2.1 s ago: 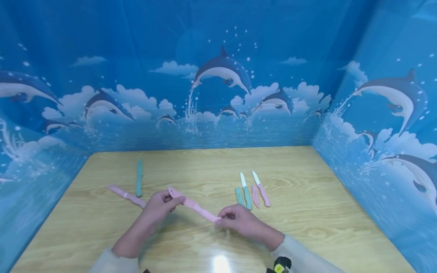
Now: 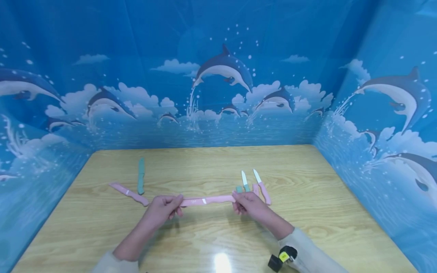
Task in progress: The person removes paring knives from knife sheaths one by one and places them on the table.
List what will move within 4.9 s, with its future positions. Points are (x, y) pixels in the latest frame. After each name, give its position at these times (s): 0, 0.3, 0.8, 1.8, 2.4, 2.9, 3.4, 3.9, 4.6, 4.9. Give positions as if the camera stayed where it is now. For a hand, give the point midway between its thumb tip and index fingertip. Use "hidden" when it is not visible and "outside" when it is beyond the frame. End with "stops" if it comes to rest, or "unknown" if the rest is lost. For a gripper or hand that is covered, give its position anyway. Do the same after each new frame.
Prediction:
left hand: (183, 202) (184, 203) (187, 197) (191, 205) (192, 205) (193, 207) (193, 207) (191, 206) stops
right hand: (232, 201) (232, 201) (231, 201) (228, 199) (221, 204) (223, 202) stops

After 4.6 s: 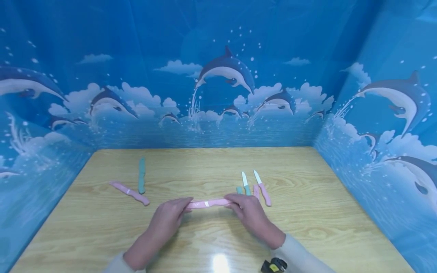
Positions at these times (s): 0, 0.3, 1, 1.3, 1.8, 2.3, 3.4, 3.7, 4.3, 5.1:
left hand: (191, 205) (190, 206) (189, 207) (189, 207) (188, 208) (188, 207) (186, 207) (185, 207) (185, 204) (183, 203)

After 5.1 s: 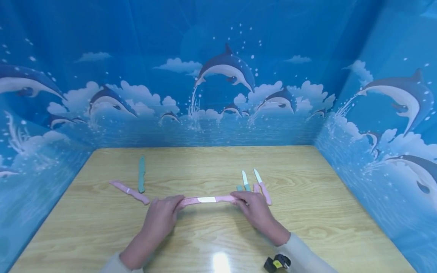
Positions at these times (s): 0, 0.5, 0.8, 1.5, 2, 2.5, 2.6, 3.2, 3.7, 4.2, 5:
pink paring knife: (218, 199) (220, 199) (220, 199) (223, 198) (224, 197) (224, 197) (224, 197) (225, 195) (225, 195) (228, 190) (236, 183)

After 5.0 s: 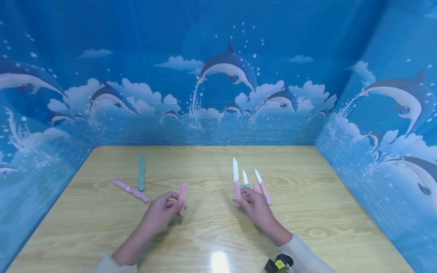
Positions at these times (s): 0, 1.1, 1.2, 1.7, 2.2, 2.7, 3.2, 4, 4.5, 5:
pink knife sheath: (183, 198) (193, 191) (198, 190) (203, 187) (208, 187) (214, 185) (220, 185) (223, 189) (224, 193) (226, 195)
left hand: (182, 203) (193, 195) (197, 194) (201, 191) (208, 190) (214, 188) (220, 189) (221, 192) (221, 191) (224, 197)
right hand: (235, 198) (234, 196) (234, 194) (233, 191) (229, 190) (233, 191) (234, 192) (233, 194) stops

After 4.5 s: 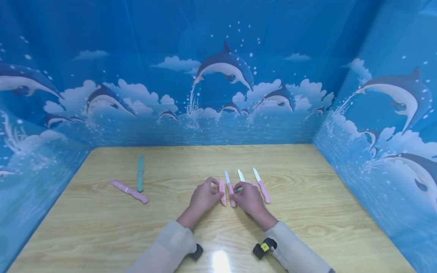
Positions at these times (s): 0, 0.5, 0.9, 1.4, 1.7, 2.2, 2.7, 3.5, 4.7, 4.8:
left hand: (220, 190) (223, 196) (222, 198) (222, 194) (217, 190) (198, 189) (178, 192) (144, 189) (124, 184) (123, 185)
right hand: (231, 195) (231, 195) (231, 195) (231, 194) (229, 193) (218, 194) (204, 197) (174, 201) (149, 206) (148, 207)

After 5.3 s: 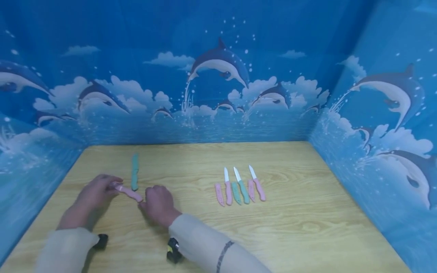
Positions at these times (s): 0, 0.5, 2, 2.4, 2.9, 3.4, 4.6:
pink paring knife with sheath on: (124, 190) (124, 188) (133, 186) (142, 185) (157, 189) (172, 197) (191, 202)
left hand: (119, 187) (120, 189) (128, 187) (138, 185) (155, 189) (171, 197) (191, 203)
right hand: (142, 203) (139, 203) (155, 191) (167, 185) (184, 187) (199, 196) (208, 201)

